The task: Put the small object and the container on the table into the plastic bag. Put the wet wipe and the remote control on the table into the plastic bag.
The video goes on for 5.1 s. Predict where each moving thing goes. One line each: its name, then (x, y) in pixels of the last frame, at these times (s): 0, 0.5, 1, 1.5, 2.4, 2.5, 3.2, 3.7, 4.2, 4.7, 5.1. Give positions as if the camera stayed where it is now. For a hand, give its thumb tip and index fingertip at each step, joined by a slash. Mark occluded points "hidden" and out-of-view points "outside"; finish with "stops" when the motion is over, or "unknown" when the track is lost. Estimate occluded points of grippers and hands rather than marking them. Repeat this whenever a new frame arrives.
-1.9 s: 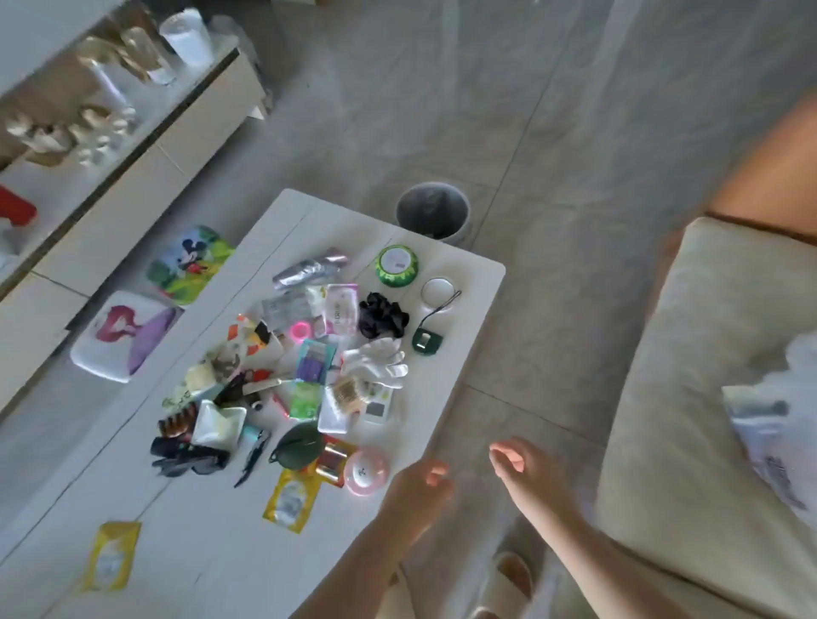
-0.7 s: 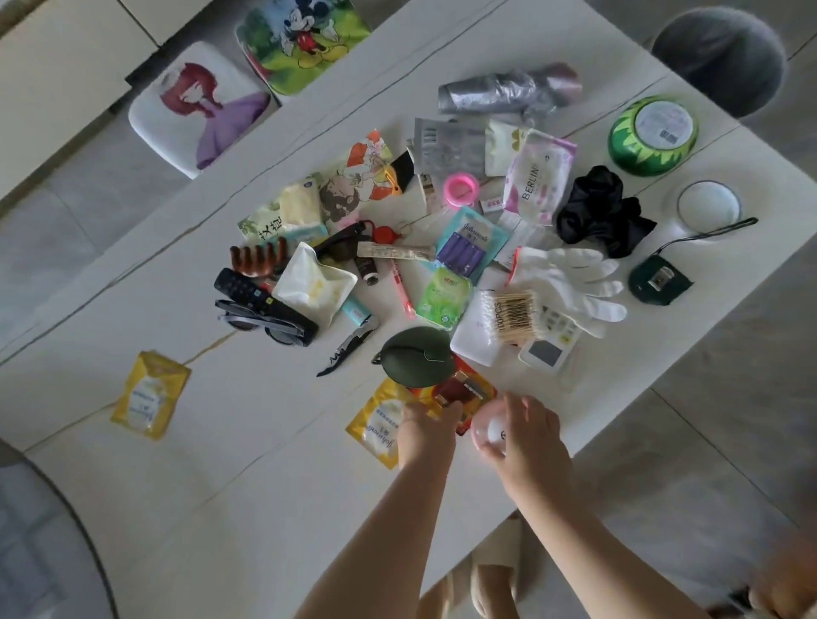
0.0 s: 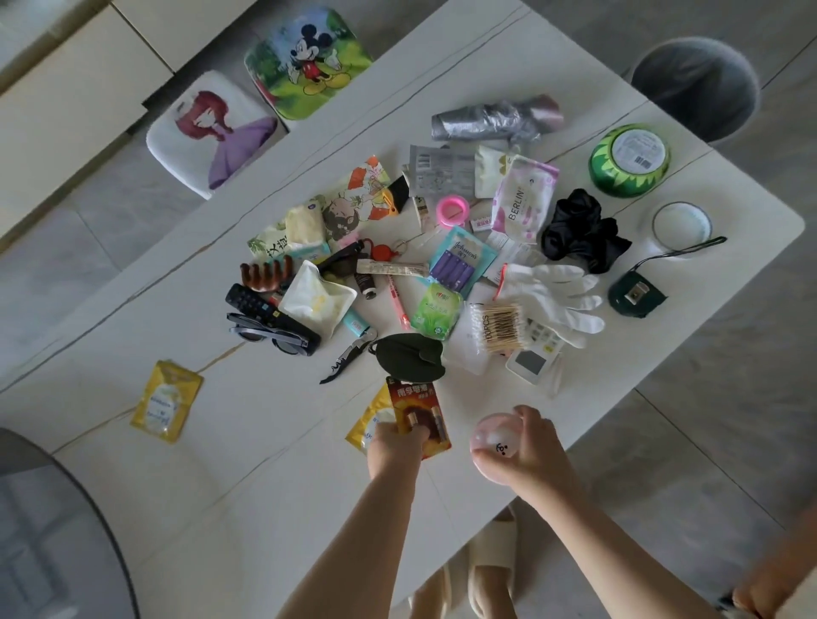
orange battery pack: (417, 415) (457, 410) outside outside outside outside outside hidden hidden hidden hidden
round pink container: (499, 447) (584, 446) outside outside outside outside outside hidden hidden hidden hidden
yellow wet wipe packet: (374, 422) (374, 422) (374, 422) (374, 422) (374, 422) (374, 422) (374, 422) (374, 422) (374, 422) (394, 421) (382, 420)
left hand: (420, 426)/(410, 427) (450, 410)/(433, 409) outside/(737, 408) outside outside outside outside (708, 552)/(692, 546) (406, 487)/(411, 482) (378, 428)/(368, 402) (363, 423)/(358, 428)
right hand: (475, 443)/(510, 407) (561, 422)/(587, 408) outside outside outside outside outside (801, 549)/(775, 521) (494, 458)/(494, 444) (398, 420)/(405, 401) (378, 413)/(376, 389)

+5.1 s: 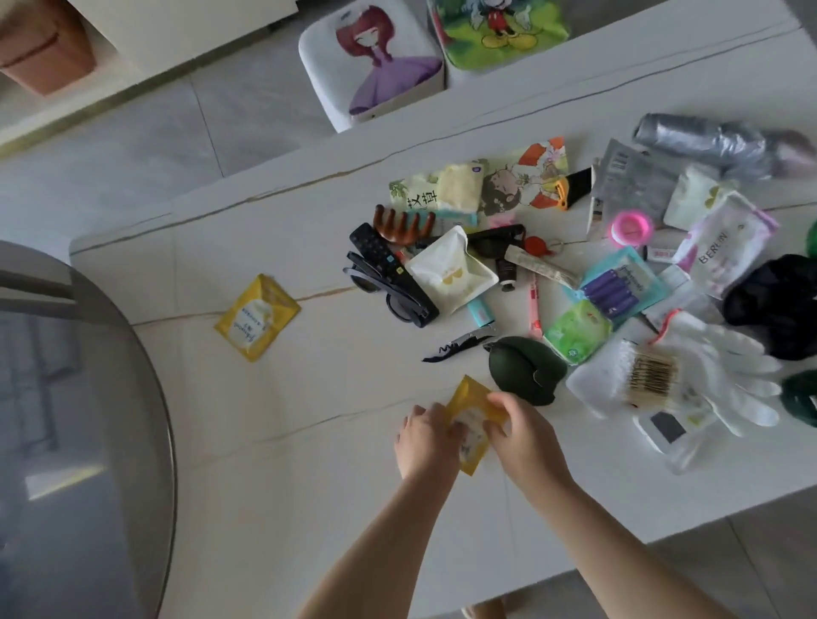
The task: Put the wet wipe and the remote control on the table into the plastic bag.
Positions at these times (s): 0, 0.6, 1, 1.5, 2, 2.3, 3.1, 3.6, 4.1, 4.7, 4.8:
yellow wet wipe packet: (471, 422) (286, 318) (295, 313) (323, 347) (351, 363) (350, 363) (386, 355) (777, 453) outside hidden hidden
yellow wet wipe packet: (257, 316) (257, 316) (258, 299) (308, 344) (338, 358) (338, 360) (368, 346) (734, 414) outside hidden hidden
black remote control: (393, 272) (393, 272) (393, 272) (383, 260) (386, 263) (391, 262) (478, 318) outside outside hidden hidden
dark sunglasses: (386, 292) (386, 292) (386, 292) (370, 280) (378, 282) (377, 279) (511, 279) outside hidden hidden hidden
left hand: (458, 420)/(446, 421) (268, 319)/(259, 329) (274, 309)/(255, 307) (308, 346)/(301, 351) (332, 359)/(326, 363) (332, 360)/(326, 362) (371, 347)/(365, 339) (806, 455)/(776, 435) outside unknown
right hand: (485, 418)/(487, 391) (348, 355)/(345, 314) (354, 362)/(348, 311) (395, 310)/(393, 285) (400, 297)/(412, 282) (397, 304)/(415, 280) (472, 345)/(493, 342) outside outside unknown

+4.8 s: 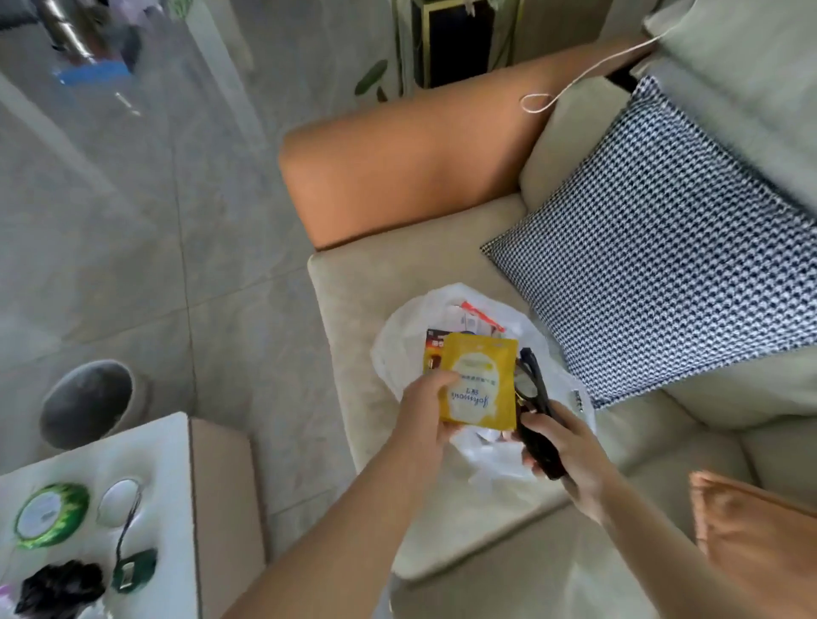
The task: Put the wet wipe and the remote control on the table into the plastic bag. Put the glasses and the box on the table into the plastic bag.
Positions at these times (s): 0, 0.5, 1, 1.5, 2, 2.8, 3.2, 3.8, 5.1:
yellow wet wipe packet: (479, 380) (455, 361) hidden hidden hidden hidden hidden hidden hidden
yellow wet wipe packet: (472, 379) (447, 356) hidden hidden hidden hidden hidden hidden hidden
black remote control: (539, 444) (488, 378) (479, 343) stops
dark sunglasses: (531, 387) (503, 363) (463, 362) (463, 362) hidden hidden hidden hidden hidden
left hand: (459, 381)/(465, 374) (444, 365)/(442, 360) (456, 372)/(446, 341) (371, 436)/(380, 419) outside outside outside outside outside
right hand: (521, 419)/(516, 417) (491, 397)/(490, 387) (488, 381)/(496, 354) (406, 417)/(403, 393) outside outside outside outside outside

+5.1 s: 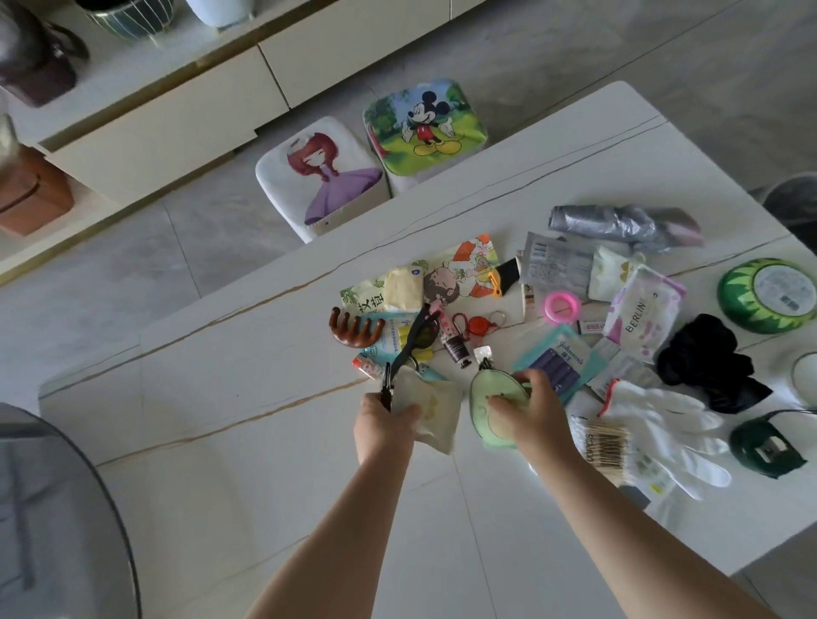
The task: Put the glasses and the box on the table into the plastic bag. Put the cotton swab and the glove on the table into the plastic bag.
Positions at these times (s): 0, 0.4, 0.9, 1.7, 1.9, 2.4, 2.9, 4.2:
green avocado-shaped pouch: (498, 406) (623, 498) outside hidden hidden hidden hidden hidden
black folding corkscrew: (387, 387) (450, 410) (772, 518) hidden hidden outside hidden hidden
white square packet with yellow print: (428, 408) (511, 453) outside hidden hidden hidden hidden hidden
left hand: (414, 405)/(394, 401) (481, 444)/(471, 440) outside unknown
right hand: (484, 398)/(504, 377) (606, 488)/(624, 460) outside unknown

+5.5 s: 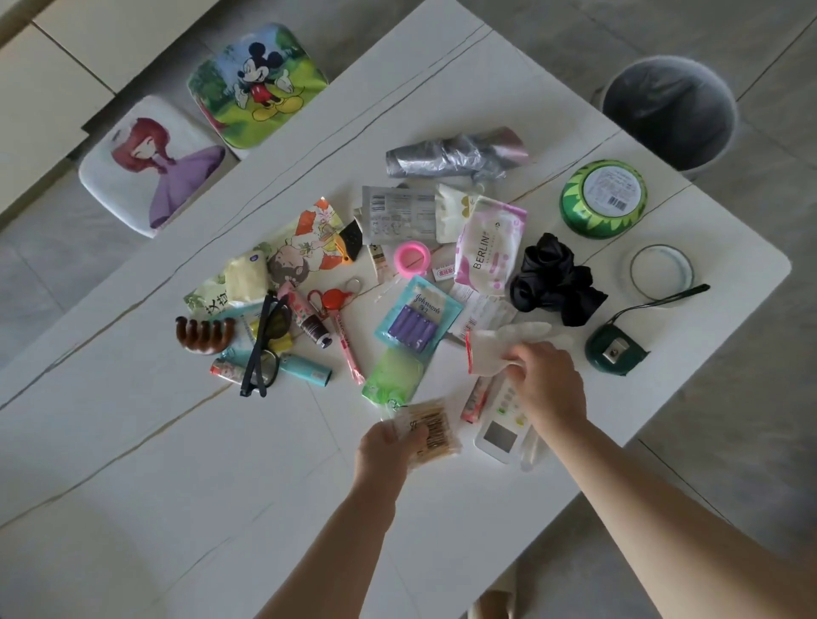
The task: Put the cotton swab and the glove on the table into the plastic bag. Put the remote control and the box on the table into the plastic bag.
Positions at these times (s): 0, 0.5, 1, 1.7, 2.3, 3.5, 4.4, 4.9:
pack of cotton swabs: (428, 431) (447, 463) (449, 480) outside hidden outside hidden hidden
white glove: (508, 347) (578, 397) (555, 430) outside hidden outside outside outside
left hand: (422, 432)/(417, 432) (443, 460)/(434, 461) (443, 473)/(434, 470) outside unknown
right hand: (512, 359)/(510, 351) (574, 409)/(594, 396) (535, 443)/(556, 423) outside unknown

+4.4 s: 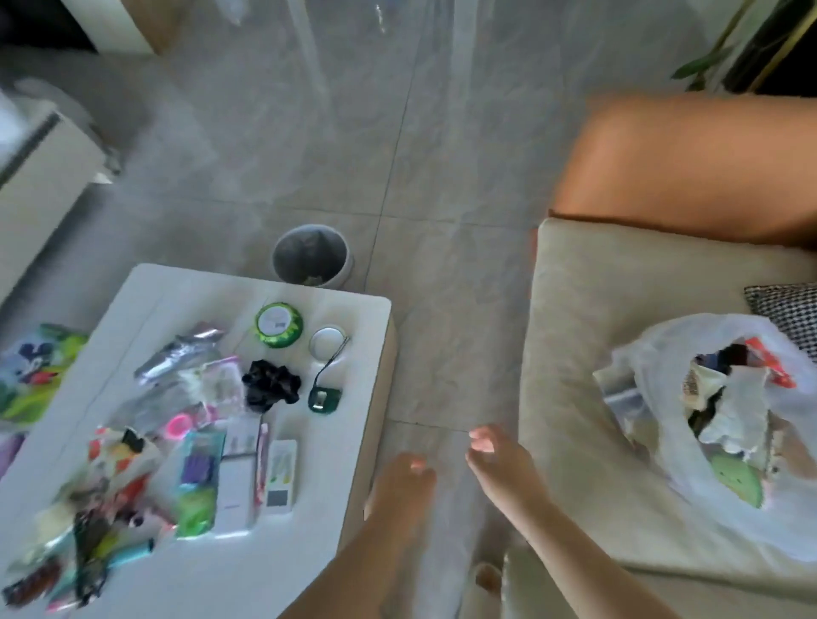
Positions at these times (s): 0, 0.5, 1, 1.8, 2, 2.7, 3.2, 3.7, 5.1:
white box-shaped power bank: (234, 494) (234, 494) (232, 481) (239, 488) (229, 495) (335, 416) (657, 393) (778, 400) (805, 363)
white remote control: (280, 475) (280, 475) (274, 474) (286, 476) (291, 468) (427, 425) (780, 424) outside outside
left hand: (428, 469)/(429, 462) (240, 531)/(246, 519) (231, 504)/(219, 492) (247, 499)/(224, 502) (231, 502)/(221, 504) (338, 417)/(336, 423) (636, 406)/(649, 399) (763, 408)/(745, 395) (628, 418)/(613, 409)
right hand: (470, 450)/(467, 435) (293, 489)/(297, 475) (266, 487)/(292, 471) (287, 488)/(296, 481) (294, 473)/(298, 466) (435, 435)/(433, 421) (752, 450)/(744, 433) (807, 460)/(794, 457) (648, 403)/(635, 382)

